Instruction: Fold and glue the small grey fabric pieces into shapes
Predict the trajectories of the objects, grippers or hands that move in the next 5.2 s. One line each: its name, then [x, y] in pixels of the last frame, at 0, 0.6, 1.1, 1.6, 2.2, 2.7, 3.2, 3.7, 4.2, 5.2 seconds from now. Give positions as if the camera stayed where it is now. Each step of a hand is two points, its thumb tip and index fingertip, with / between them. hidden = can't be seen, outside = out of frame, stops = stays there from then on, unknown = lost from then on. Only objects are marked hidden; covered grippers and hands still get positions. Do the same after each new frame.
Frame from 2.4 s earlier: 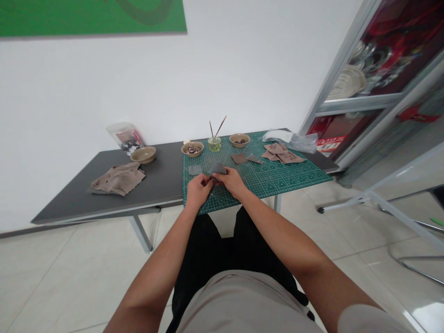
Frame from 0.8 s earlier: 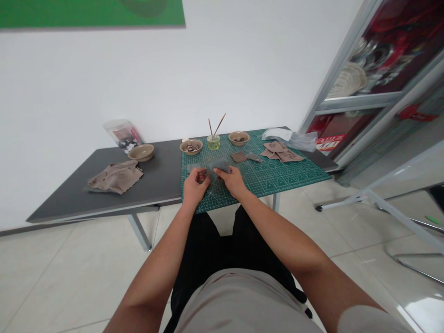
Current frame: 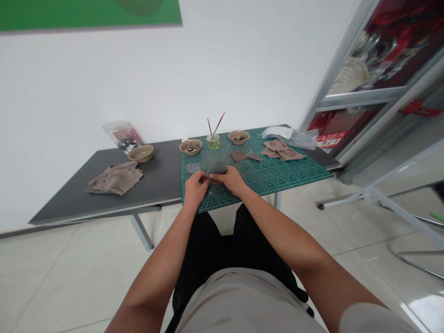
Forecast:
right hand: [209, 176]/[211, 174] [208, 176]/[212, 178] [209, 175]/[214, 178] [213, 168]/[214, 172] [217, 169]/[220, 169] [217, 171]/[220, 169] [210, 176]/[215, 177] stops

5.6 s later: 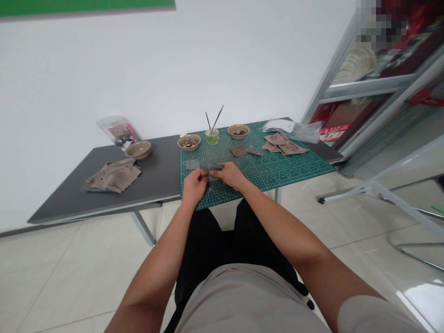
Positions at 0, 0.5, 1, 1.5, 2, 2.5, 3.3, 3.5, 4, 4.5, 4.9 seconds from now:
left hand: [206, 178]/[208, 178] [207, 177]/[210, 178] [206, 178]/[209, 179] [205, 179]/[208, 180] [206, 178]/[208, 178] [208, 172]/[206, 167] [211, 177]/[209, 177] [212, 176]/[210, 174] [210, 174]/[209, 172] [209, 175]/[209, 177] [208, 176]/[209, 178]
right hand: [208, 172]/[213, 175] [209, 172]/[213, 173] [208, 173]/[212, 176] [208, 174]/[212, 176] [209, 173]/[212, 176] [214, 166]/[219, 167] [209, 173]/[212, 175] [210, 169]/[213, 173] [214, 168]/[217, 170] [208, 173]/[211, 172] [208, 174]/[212, 172]

